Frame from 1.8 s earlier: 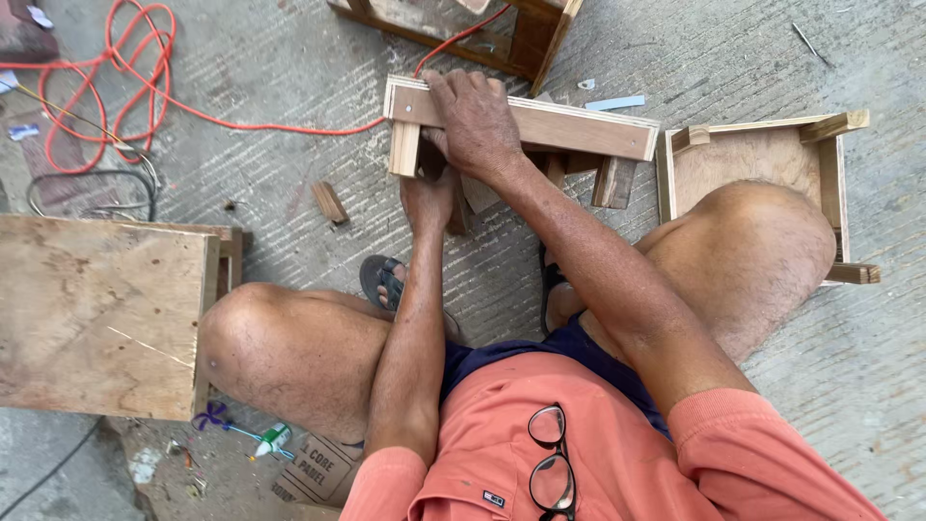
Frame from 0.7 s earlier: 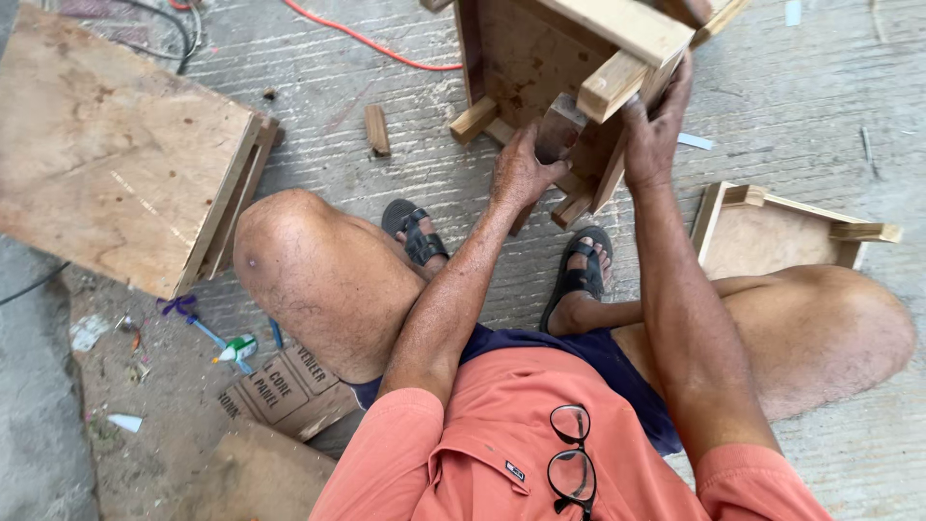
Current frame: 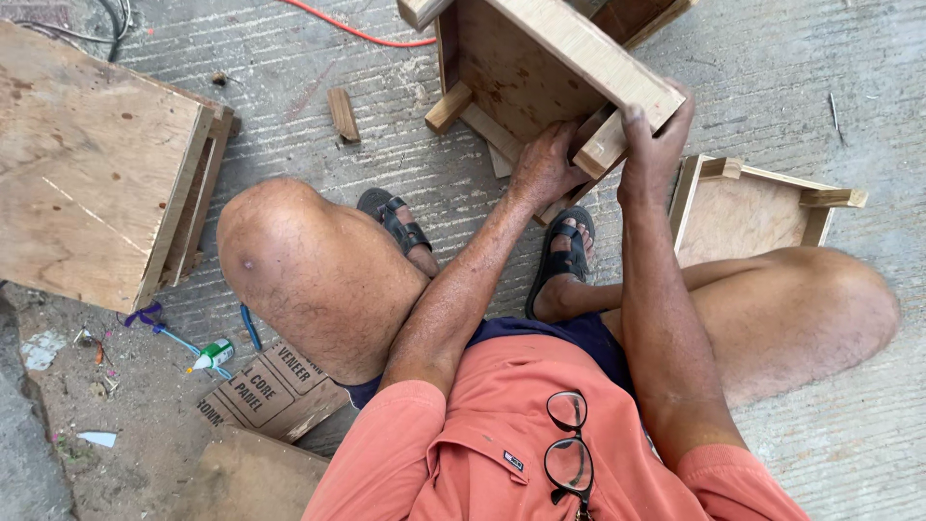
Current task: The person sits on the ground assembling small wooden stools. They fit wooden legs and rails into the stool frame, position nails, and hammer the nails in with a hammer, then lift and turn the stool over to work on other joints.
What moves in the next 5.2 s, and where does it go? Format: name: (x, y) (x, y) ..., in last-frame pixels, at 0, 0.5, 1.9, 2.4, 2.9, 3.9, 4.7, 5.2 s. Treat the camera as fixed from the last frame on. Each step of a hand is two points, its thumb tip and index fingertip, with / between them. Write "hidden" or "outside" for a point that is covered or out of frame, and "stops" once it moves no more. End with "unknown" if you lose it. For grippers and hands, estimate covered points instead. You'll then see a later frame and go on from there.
small plywood stool: (547, 84) (506, 94) hidden hidden hidden (475, 99) (473, 93) (517, 106)
long dark wooden support block: (582, 142) (568, 150) hidden hidden (536, 176) stops
left hand: (595, 168)/(578, 117) (593, 168)/(564, 116) (433, 274)/(430, 247) (281, 250)/(277, 263) (278, 219)/(273, 224) (570, 95)/(570, 83) (591, 97)/(601, 81) (281, 225)/(266, 213)
right hand: (638, 107)/(681, 87) (613, 104)/(638, 86) unknown

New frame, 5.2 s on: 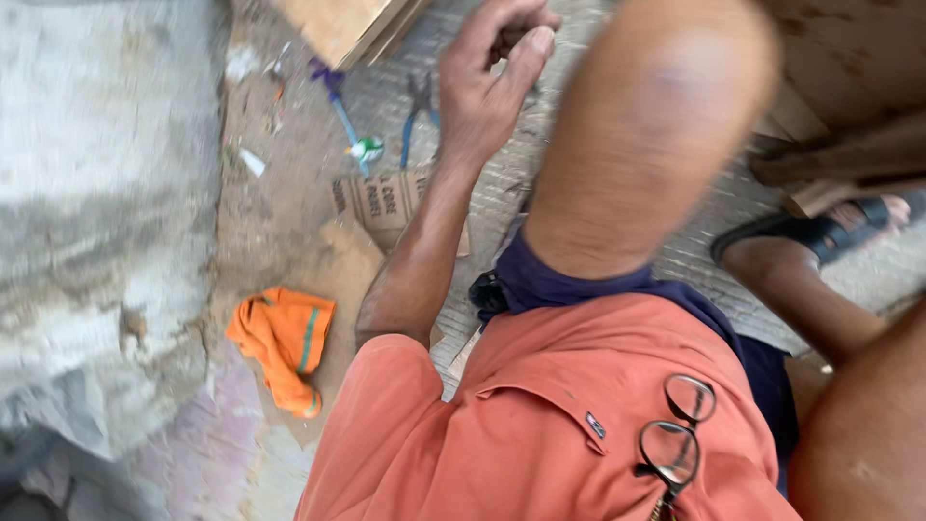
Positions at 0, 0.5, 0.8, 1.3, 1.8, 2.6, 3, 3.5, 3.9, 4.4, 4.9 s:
small plywood stool: outside outside (872, 28) outside (921, 14) (899, 1) outside (889, 4) (892, 4) (884, 6) (878, 10)
wooden-handled hammer: hidden (510, 116) outside outside outside outside outside outside outside outside outside
left hand: (551, 57)/(542, 33) (506, 146)/(495, 106) (489, 53)/(464, 11) (852, 151)/(873, 81) outside (785, 149)/(800, 83) (802, 145)/(816, 78) outside (811, 143)/(827, 92) (842, 161)/(850, 92) (823, 159)/(821, 112)

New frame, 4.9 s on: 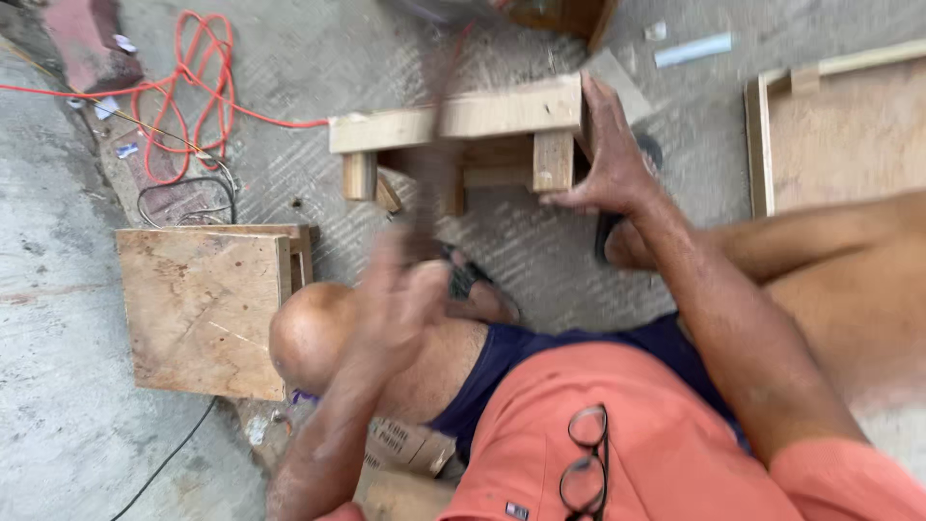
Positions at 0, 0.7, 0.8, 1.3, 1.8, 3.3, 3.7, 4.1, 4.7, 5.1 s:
small plywood stool: (463, 140) (459, 140) (457, 142) (457, 140) (456, 137) (470, 139) (461, 144) (471, 133) (566, 75) (607, 41)
wooden-handled hammer: (434, 145) (161, 439) (503, 183) (495, 179) (491, 173) hidden hidden hidden hidden hidden
long dark wooden support block: (552, 188) (552, 188) (552, 188) (552, 188) (552, 188) (552, 188) (554, 155) (532, 160) (518, 151) (587, 142)
left hand: (439, 269)/(435, 240) (406, 281)/(408, 254) (486, 245)/(482, 239) (478, 253)/(474, 239) (474, 260)/(465, 251) (537, 194)/(512, 160) (582, 127)/(566, 117) (591, 107)/(559, 101) (564, 138)/(518, 117) (639, 125)/(593, 91)
right hand: (543, 207)/(586, 72) (541, 210)/(583, 74) (540, 211)/(582, 76) (537, 211)/(580, 73) (542, 213)/(582, 81) (554, 112)/(537, 48) (531, 132)/(508, 73) (514, 118)/(473, 67) (637, 42)/outside outside

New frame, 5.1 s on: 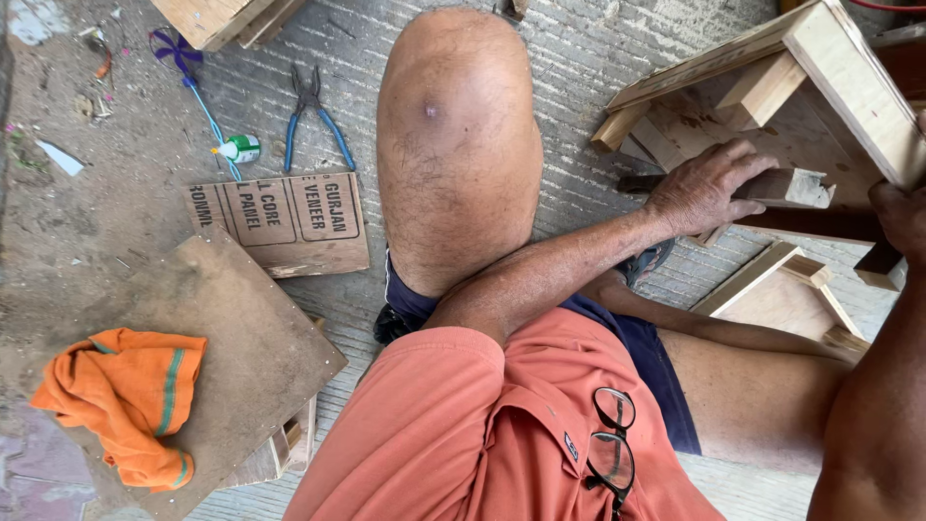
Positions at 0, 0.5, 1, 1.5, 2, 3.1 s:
small plywood stool: (789, 123) (787, 137) (791, 149) (803, 143) (809, 165) (809, 197)
long dark wooden support block: (738, 185) (746, 179) (740, 187) (725, 147) (723, 148) (690, 140)
left hand: (768, 214)/(779, 156) (757, 201)/(765, 152) (767, 206)/(769, 165) (721, 176)/(728, 128) (715, 172)/(714, 126) (686, 157)/(659, 132)
right hand: (872, 176)/(906, 124) (859, 179)/(898, 122) (872, 177)/(882, 162) (805, 109)/(858, 41) (811, 115)/(857, 48) (767, 152)/(851, 74)

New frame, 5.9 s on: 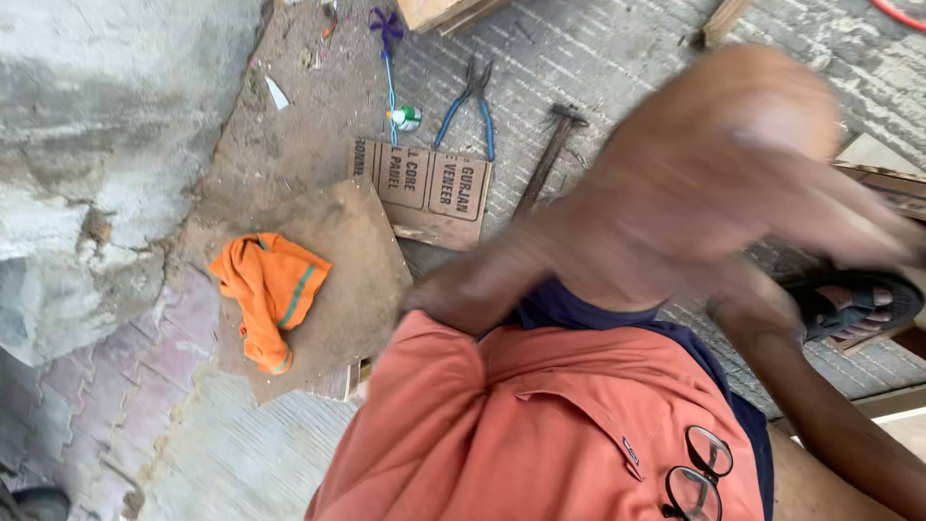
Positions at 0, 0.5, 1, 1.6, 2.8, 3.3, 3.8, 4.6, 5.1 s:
wooden-handled hammer: (547, 159) (547, 159) (547, 159) hidden hidden (552, 154) (616, 74) outside outside
left hand: (741, 261)/(798, 202) (546, 132)/(543, 128) (569, 128)/(552, 126) outside outside (572, 162)/(551, 122) (602, 115)/(590, 73) (894, 276)/outside (891, 251)/outside

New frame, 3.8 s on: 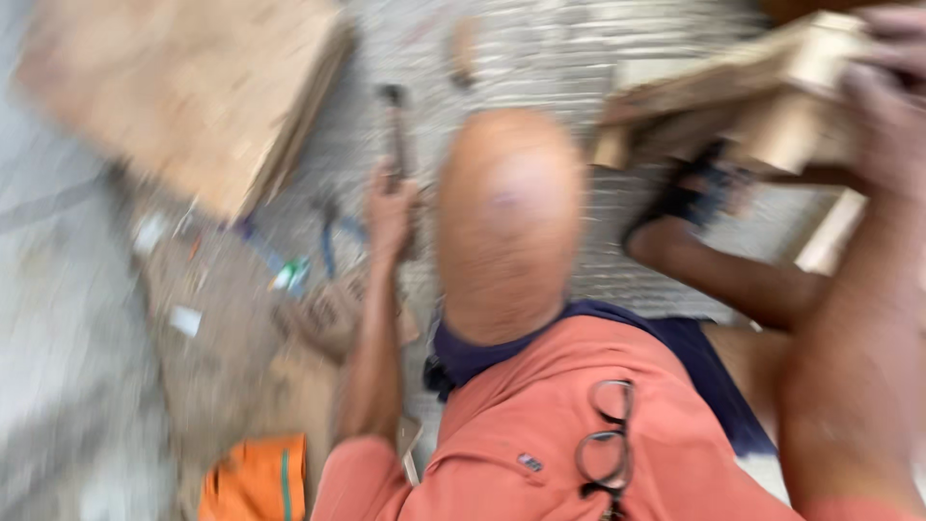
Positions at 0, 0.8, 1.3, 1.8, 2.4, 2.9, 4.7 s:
small plywood stool: (767, 101) (859, 150) (851, 154) (837, 149) (811, 147) (809, 145) (804, 142)
wooden-handled hammer: (396, 145) (755, 95) (731, 90) (671, 87) (723, 81) (383, 300) hidden
left hand: (414, 177)/(385, 152) (634, 187)/(638, 115) (613, 172)/(614, 97) (576, 162)/(577, 102) (599, 177)/(600, 100) (565, 195)/(594, 112) (450, 243)/(462, 209)
right hand: (816, 78)/(825, 79) (723, 72)/(741, 68) (714, 75)/(727, 78) (709, 122)/(771, 10) (737, 65)/(751, 40) (731, 72)/(750, 44) (743, 57)/(746, 42)

